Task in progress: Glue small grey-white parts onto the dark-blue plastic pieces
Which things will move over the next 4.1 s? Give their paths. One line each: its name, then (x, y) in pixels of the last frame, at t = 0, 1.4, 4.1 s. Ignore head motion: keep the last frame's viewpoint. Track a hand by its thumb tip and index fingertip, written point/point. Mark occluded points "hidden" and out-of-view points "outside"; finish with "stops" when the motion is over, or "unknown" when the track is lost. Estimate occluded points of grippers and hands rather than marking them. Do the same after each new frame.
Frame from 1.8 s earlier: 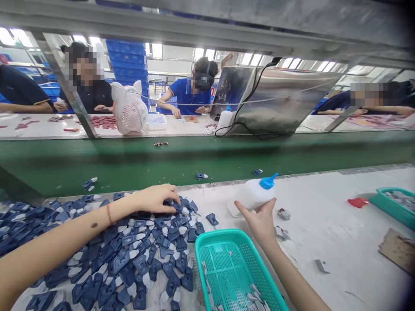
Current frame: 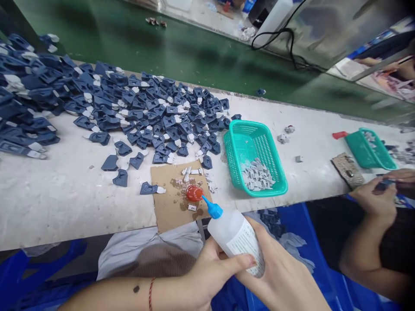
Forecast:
white glue bottle with blue nozzle: (236, 240) (196, 235) outside
left hand: (257, 259)/(242, 231) (217, 302)/(194, 224) unknown
right hand: (234, 253)/(237, 220) (169, 264)/(193, 217) outside

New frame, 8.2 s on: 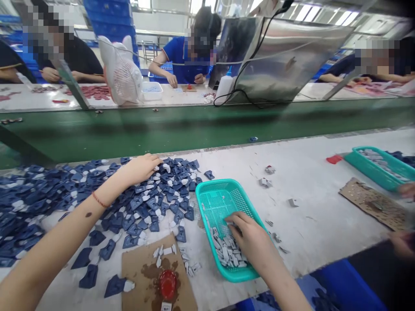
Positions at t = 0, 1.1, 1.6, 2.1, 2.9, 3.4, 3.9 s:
dark-blue plastic piece with white tip: hidden hidden (146, 180) (116, 294) outside outside outside
small grey-white part: hidden hidden hidden hidden (152, 293) (149, 306) outside
left hand: (153, 167)/(162, 163) (156, 186)/(170, 180) (152, 183)/(155, 175) (118, 290)/(137, 264) outside/(131, 303) outside outside
right hand: (231, 222)/(224, 222) (232, 221)/(223, 218) (233, 224)/(228, 221) (228, 223)/(226, 222) (157, 297)/(153, 296) outside/(153, 296) outside

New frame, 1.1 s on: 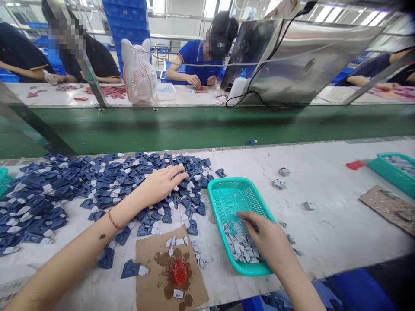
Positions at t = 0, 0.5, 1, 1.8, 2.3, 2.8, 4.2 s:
dark-blue plastic piece with white tip: hidden (164, 173) (135, 275) outside outside outside outside
small grey-white part: hidden hidden hidden (168, 277) (169, 286) outside hidden
left hand: (172, 179)/(185, 175) (170, 175)/(172, 168) (139, 269)/(155, 249) outside/(147, 286) (145, 308)/(137, 297) outside/(142, 303) outside/(166, 304)
right hand: (246, 219)/(236, 216) (246, 222)/(240, 220) (242, 221)/(239, 220) (174, 281)/(169, 280) (165, 292)/(171, 279) outside/(149, 309) (174, 284)/(161, 266)

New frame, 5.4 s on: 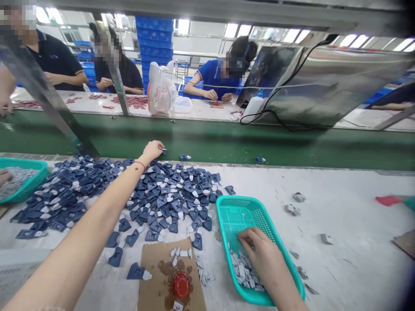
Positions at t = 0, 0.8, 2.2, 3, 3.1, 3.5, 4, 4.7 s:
dark-blue plastic piece with white tip: (162, 150) hidden (93, 160) (93, 160) (93, 160) (93, 160) (93, 160) hidden
dark-blue plastic piece with white tip: (185, 157) (169, 152) (160, 287) (157, 288) (157, 285) (164, 288) (160, 226) (164, 149)
small grey-white part: hidden (237, 241) (159, 295) hidden hidden hidden hidden hidden
left hand: (167, 148)/(165, 145) (175, 158)/(173, 153) (158, 301)/(155, 286) (155, 298)/(150, 293) (157, 296)/(152, 289) (163, 296)/(164, 285) (160, 232)/(165, 227) (169, 154)/(170, 152)
right hand: (241, 236)/(239, 241) (239, 243)/(235, 242) (159, 300)/(158, 290) (153, 281)/(145, 272) (152, 279)/(145, 272) (162, 276)/(154, 267) (252, 237)/(247, 231) (249, 230)/(239, 230)

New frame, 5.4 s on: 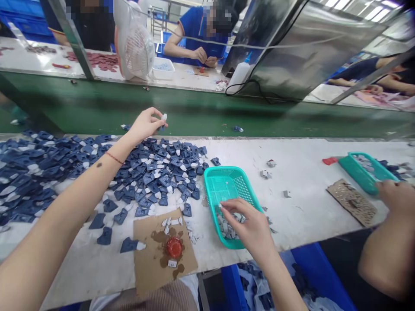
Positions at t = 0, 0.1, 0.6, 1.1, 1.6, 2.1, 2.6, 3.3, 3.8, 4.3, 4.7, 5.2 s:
dark-blue plastic piece with white tip: (162, 121) (153, 131) (128, 237) (150, 257) (152, 259) (157, 255) (155, 223) (128, 152) (118, 127) stops
dark-blue plastic piece with white tip: (238, 129) (238, 129) (238, 129) (238, 129) (238, 129) (238, 129) (238, 129) (238, 129) (192, 123) (153, 151) (126, 256) (128, 267)
small grey-white part: (220, 206) (205, 221) (168, 250) (160, 261) (153, 267) hidden hidden hidden hidden hidden hidden hidden
small grey-white part: hidden hidden hidden hidden hidden hidden hidden hidden hidden (221, 199) (171, 250) (168, 254)
left hand: (165, 123)/(164, 121) (157, 129)/(157, 124) (131, 241)/(129, 233) (151, 267)/(147, 256) (153, 273)/(148, 263) (158, 270)/(152, 269) (157, 228)/(160, 227) (155, 125)/(157, 122) (191, 130)/(190, 128) (170, 152)/(168, 142) (141, 245)/(140, 234) (145, 260)/(145, 249)
right hand: (222, 208)/(219, 208) (209, 222)/(205, 221) (173, 252)/(168, 255) (161, 264)/(161, 257) (154, 272)/(151, 270) (152, 256)/(147, 248) (231, 204)/(225, 199) (238, 194)/(230, 193) (234, 191)/(229, 188) (221, 203)/(218, 200) (176, 252)/(169, 249) (170, 253)/(166, 254)

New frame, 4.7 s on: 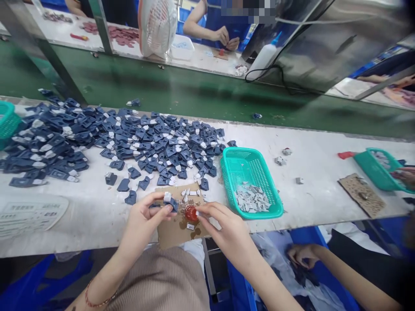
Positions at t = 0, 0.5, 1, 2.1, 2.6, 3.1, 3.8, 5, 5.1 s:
dark-blue plastic piece with white tip: (171, 202) (171, 213) (180, 216) (190, 208) (174, 106) (162, 105) stops
dark-blue plastic piece with white tip: (257, 116) (257, 116) (257, 116) (257, 116) (257, 116) (257, 116) (192, 123) (185, 219) (185, 220)
small grey-white part: (197, 213) (195, 214) (189, 217) hidden hidden hidden hidden hidden hidden
small grey-white part: hidden hidden hidden hidden hidden hidden (224, 193) (190, 222) (191, 223)
left hand: (173, 203)/(169, 196) (177, 215)/(173, 209) (188, 219)/(183, 212) (196, 209)/(201, 205) (179, 109)/(178, 107) (215, 106)/(213, 102) (199, 136)/(194, 124) (188, 226)/(185, 220) (189, 226)/(186, 221)
right hand: (201, 214)/(195, 211) (197, 214)/(193, 214) (191, 219)/(188, 213) (236, 192)/(224, 189) (251, 177)/(243, 178) (252, 179)/(247, 180) (229, 195)/(225, 193) (191, 225)/(189, 222) (192, 226)/(189, 224)

